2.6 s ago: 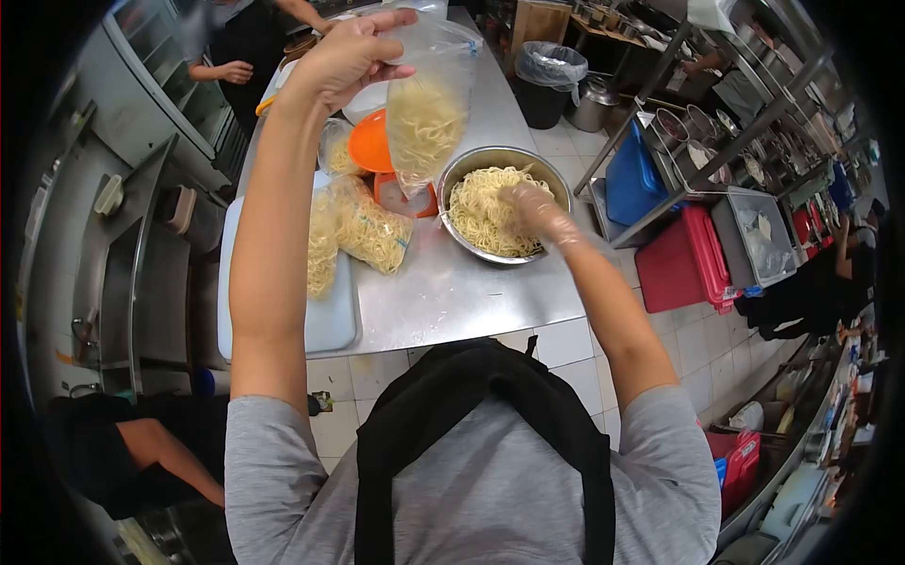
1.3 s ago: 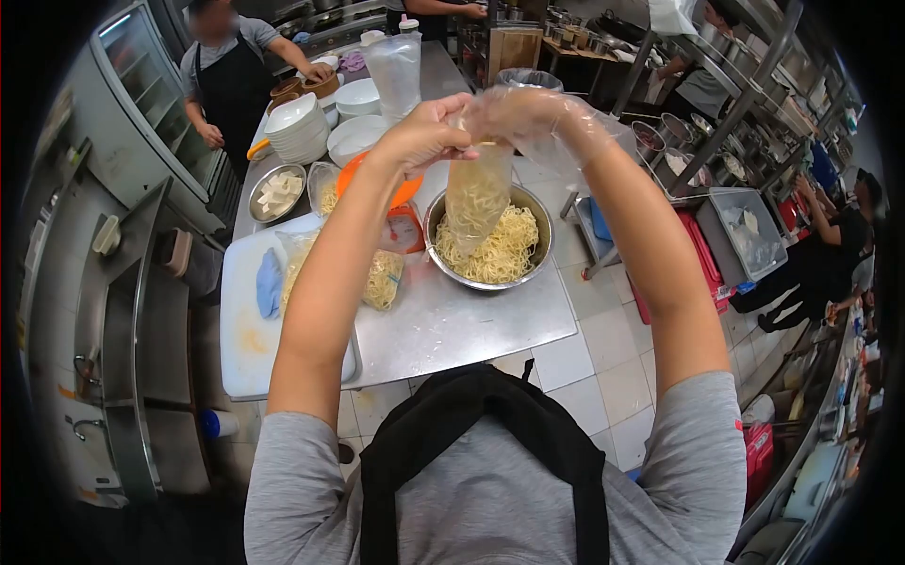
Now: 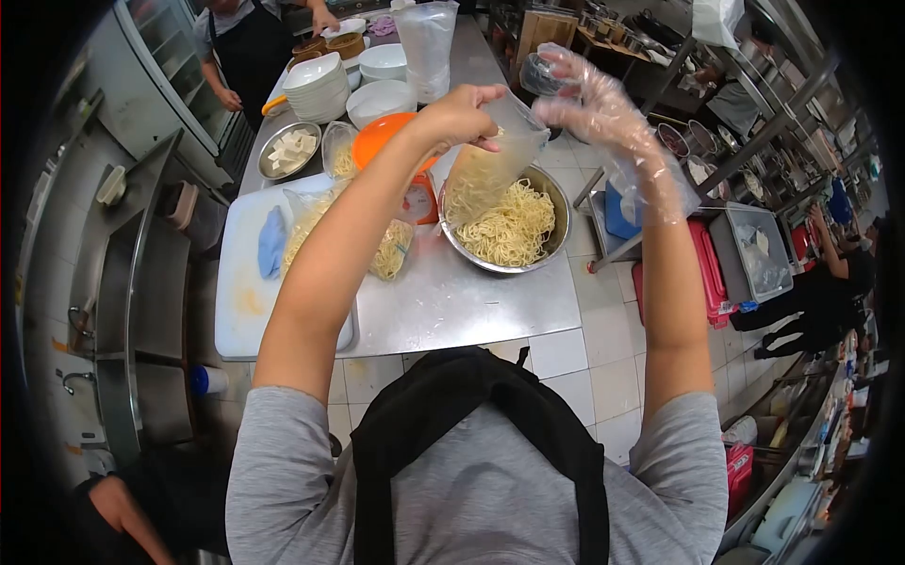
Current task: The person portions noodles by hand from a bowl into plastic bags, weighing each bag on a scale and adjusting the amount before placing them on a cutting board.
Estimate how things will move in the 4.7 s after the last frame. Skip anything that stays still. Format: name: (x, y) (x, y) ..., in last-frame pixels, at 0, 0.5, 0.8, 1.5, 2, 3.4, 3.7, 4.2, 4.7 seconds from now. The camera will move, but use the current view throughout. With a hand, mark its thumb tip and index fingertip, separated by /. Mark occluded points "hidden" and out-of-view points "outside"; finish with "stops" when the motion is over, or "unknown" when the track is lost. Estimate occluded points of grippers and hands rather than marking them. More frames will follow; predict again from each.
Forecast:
clear plastic noodle bag: (485, 169) (485, 171) (454, 102) (391, 136) (396, 135) (296, 119) (291, 159) (320, 180) (320, 180)
loose yellow noodles: (509, 226) (509, 226) (509, 226) (509, 226) (490, 227) (488, 226) (483, 225) (485, 217) (512, 198)
left hand: (492, 134)/(501, 94) (486, 133)/(496, 94) (408, 56)/(427, 21) (445, 128)/(449, 98) (486, 131)/(491, 117) (260, 65)/(268, 55) (285, 138)/(299, 115) (272, 228)/(270, 227) (414, 29)/outside
right hand: (540, 117)/(549, 57) (544, 120)/(529, 81) (627, 61)/(617, 47) (441, 227)/(445, 216) (500, 228)/(505, 187) (503, 199)/(505, 179) (497, 237)/(507, 194) (494, 237)/(507, 195) (496, 238)/(506, 211)

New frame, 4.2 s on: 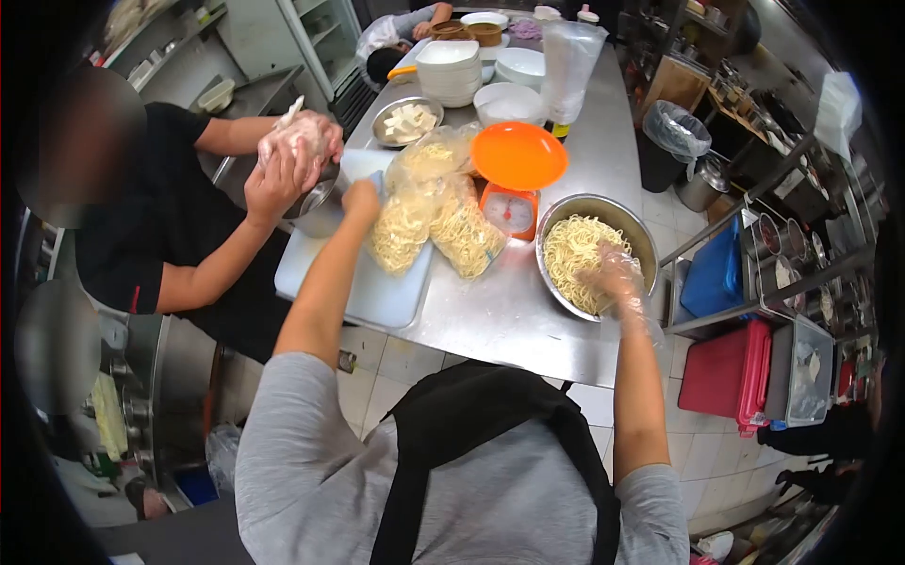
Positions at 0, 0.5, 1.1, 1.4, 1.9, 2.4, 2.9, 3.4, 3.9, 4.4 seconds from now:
clear plastic noodle bag: hidden hidden outside (457, 187) (421, 288) (450, 310) (459, 345) (455, 343) (466, 336) (445, 309)
loose yellow noodles: (584, 260) (615, 250) (626, 244) (618, 250) (576, 259) (599, 243) (601, 257) (659, 201) (608, 262) (621, 303)
left hand: (370, 191)/(368, 188) (562, 46)/(550, 6) outside (443, 65)/(454, 74) (415, 283)/(401, 267) (422, 313)/(416, 302) (412, 351)/(412, 361) (395, 335)/(395, 338) (416, 320)/(420, 318) (422, 311)/(432, 300)
right hand: (580, 277)/(605, 240) (581, 278)/(599, 254) (582, 276)/(598, 253) (613, 242)/(622, 216) (584, 269)/(597, 229) (626, 208)/(632, 190) (613, 244)/(616, 224) (659, 169)/(660, 144) (602, 249)/(610, 224) (592, 239)/(604, 233)

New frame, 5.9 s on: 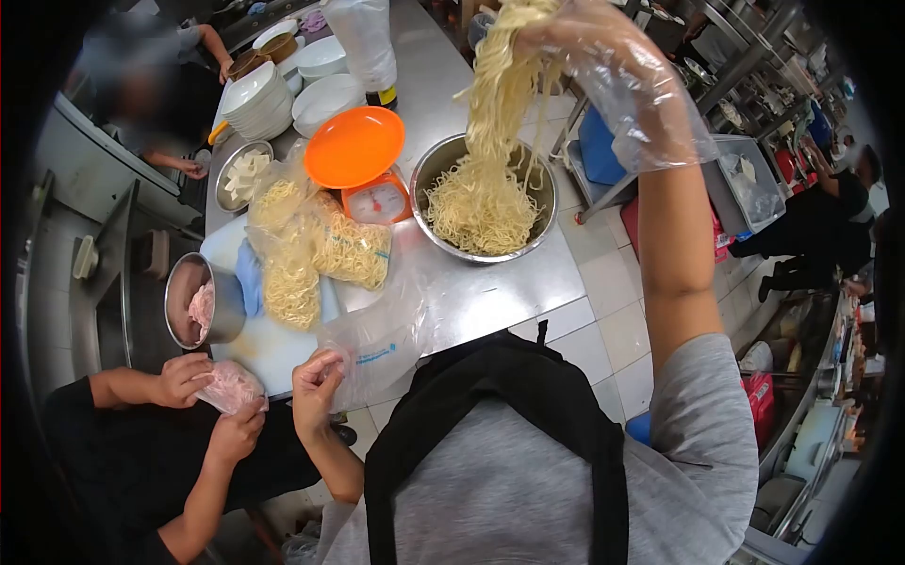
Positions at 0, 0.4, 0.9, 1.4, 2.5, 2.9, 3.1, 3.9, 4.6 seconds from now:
clear plastic noodle bag: (376, 339) (375, 347) (375, 347) (377, 328) (459, 124) (446, 118) (456, 130) (466, 162) (475, 127)
loose yellow noodles: (495, 134) (477, 208) (484, 172) (517, 127) (493, 210) (495, 188) (490, 186) (483, 213) (486, 225)
left hand: (344, 368)/(344, 359) (342, 373)/(342, 364) (342, 374)/(344, 365) (345, 352)/(348, 328) (458, 175)/(480, 135) (466, 182)/(497, 142) (470, 188)/(502, 149) (471, 136)/(465, 101) (474, 84)/(466, 47)
right hand: (553, 35)/(519, 17) (484, 203)/(477, 166) (509, 99)/(489, 88) (530, 66)/(509, 46) (499, 181)/(481, 172) (506, 148)/(485, 141) (505, 144)/(490, 140) (483, 173)/(491, 146) (484, 145)/(500, 109)

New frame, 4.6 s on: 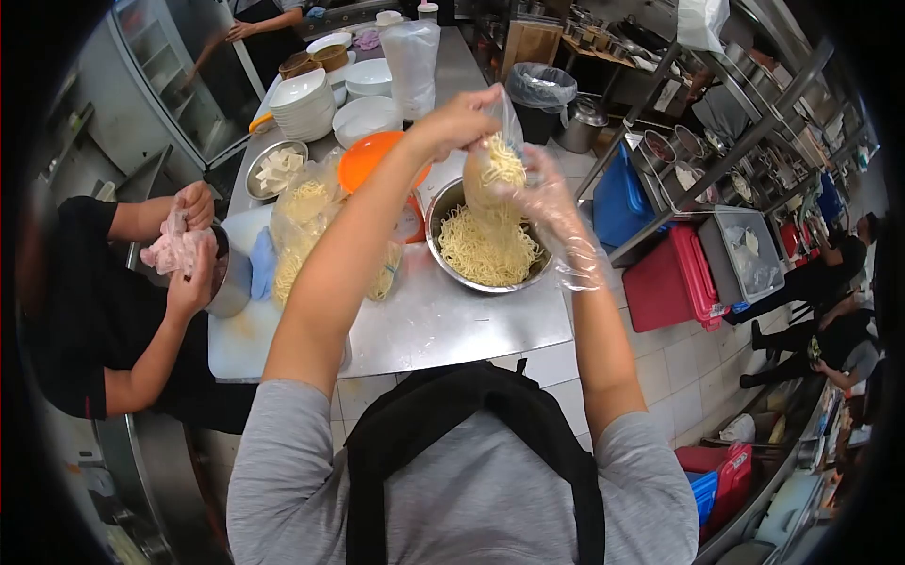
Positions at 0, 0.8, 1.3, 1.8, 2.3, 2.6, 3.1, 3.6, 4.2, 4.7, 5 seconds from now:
clear plastic noodle bag: (493, 167) (490, 198) (482, 151) (468, 76) (481, 95) (480, 175) (488, 199) (489, 152) (375, 147) (366, 157) (369, 158)
left hand: (498, 129)/(498, 95) (489, 144)/(500, 121) (488, 75)/(492, 59) outside (479, 1)/outside (487, 121)/(495, 94) (477, 152)/(505, 122) (462, 95)/(491, 59) (389, 112)/(416, 87) (435, 149)/(445, 136) (451, 146)/(461, 132)
right hand: (498, 184)/(518, 154) (490, 163)/(491, 149) (477, 218)/(485, 185) (481, 246)/(501, 241) (484, 211)/(497, 174) (500, 176)/(495, 155) (512, 166)/(512, 148) (515, 104)/(514, 90) (536, 218)/(535, 212) (496, 239)/(497, 232) (513, 195)/(514, 198)

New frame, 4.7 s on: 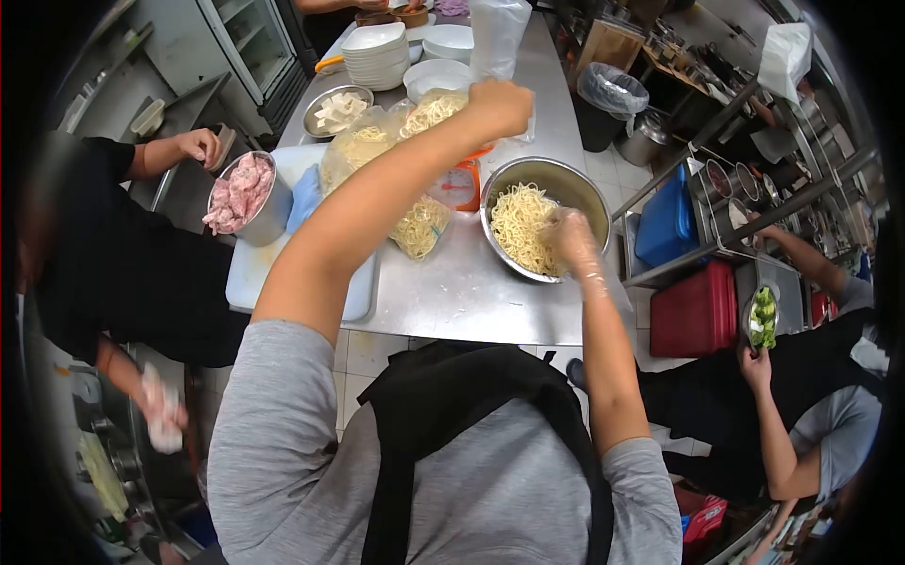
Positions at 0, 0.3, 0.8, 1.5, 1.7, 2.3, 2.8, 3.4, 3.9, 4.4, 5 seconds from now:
clear plastic noodle bag: (438, 113) (441, 115) (435, 117) (463, 125) (450, 110) (437, 117) (442, 116) (273, 202) (307, 240) (316, 247) (316, 247)
left hand: (511, 121)/(523, 111) (529, 122)/(540, 111) (529, 115)/(538, 98) (491, 112)/(503, 81) (472, 94)/(480, 65) (516, 117)/(525, 93) (504, 107)/(505, 87) (270, 164)/(254, 122) (292, 163)/(279, 151) (343, 93)/(340, 90) outside
right hand: (550, 226)/(552, 220) (580, 185)/(580, 189) (558, 218)/(561, 212) (586, 18)/(581, 20) (508, 50)/(509, 45) (531, 249)/(544, 207) (548, 196)/(565, 168) (529, 222)/(528, 192) (517, 247)/(528, 196) (516, 251)/(526, 202) (521, 248)/(526, 203)

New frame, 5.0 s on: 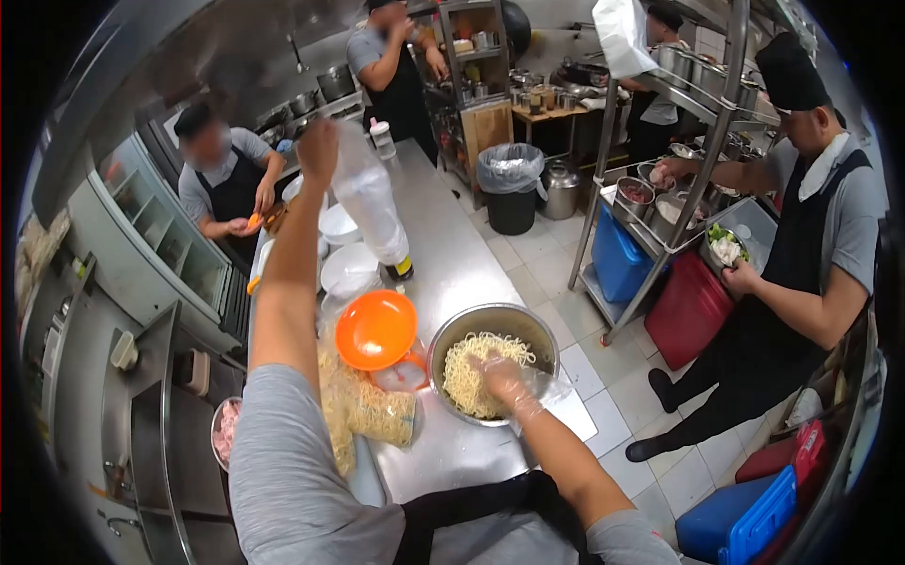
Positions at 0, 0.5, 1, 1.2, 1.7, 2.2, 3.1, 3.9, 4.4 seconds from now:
clear plastic noodle bag: (353, 167) (281, 337) (288, 408) (290, 393) (281, 380) (280, 359) (454, 314) (472, 332) (461, 337)
loose yellow noodles: (482, 373) (472, 383) (477, 382) (466, 388) (478, 379) (477, 379) (497, 367) (478, 382) (479, 386)
left hand: (332, 127)/(331, 126) (210, 304)/(222, 295) (296, 410)/(279, 399) (301, 418)/(300, 409) (292, 422)/(292, 411) (276, 391)/(270, 358) (471, 362)/(489, 332) (464, 353)/(456, 308) (452, 337)/(446, 290)
right hand: (485, 396)/(469, 356) (477, 377)/(464, 340) (483, 345)/(492, 326) (460, 378)/(459, 347) (493, 385)/(476, 352) (488, 373)/(467, 345) (486, 360)/(483, 343) (467, 347)/(475, 322) (476, 345)/(471, 332)

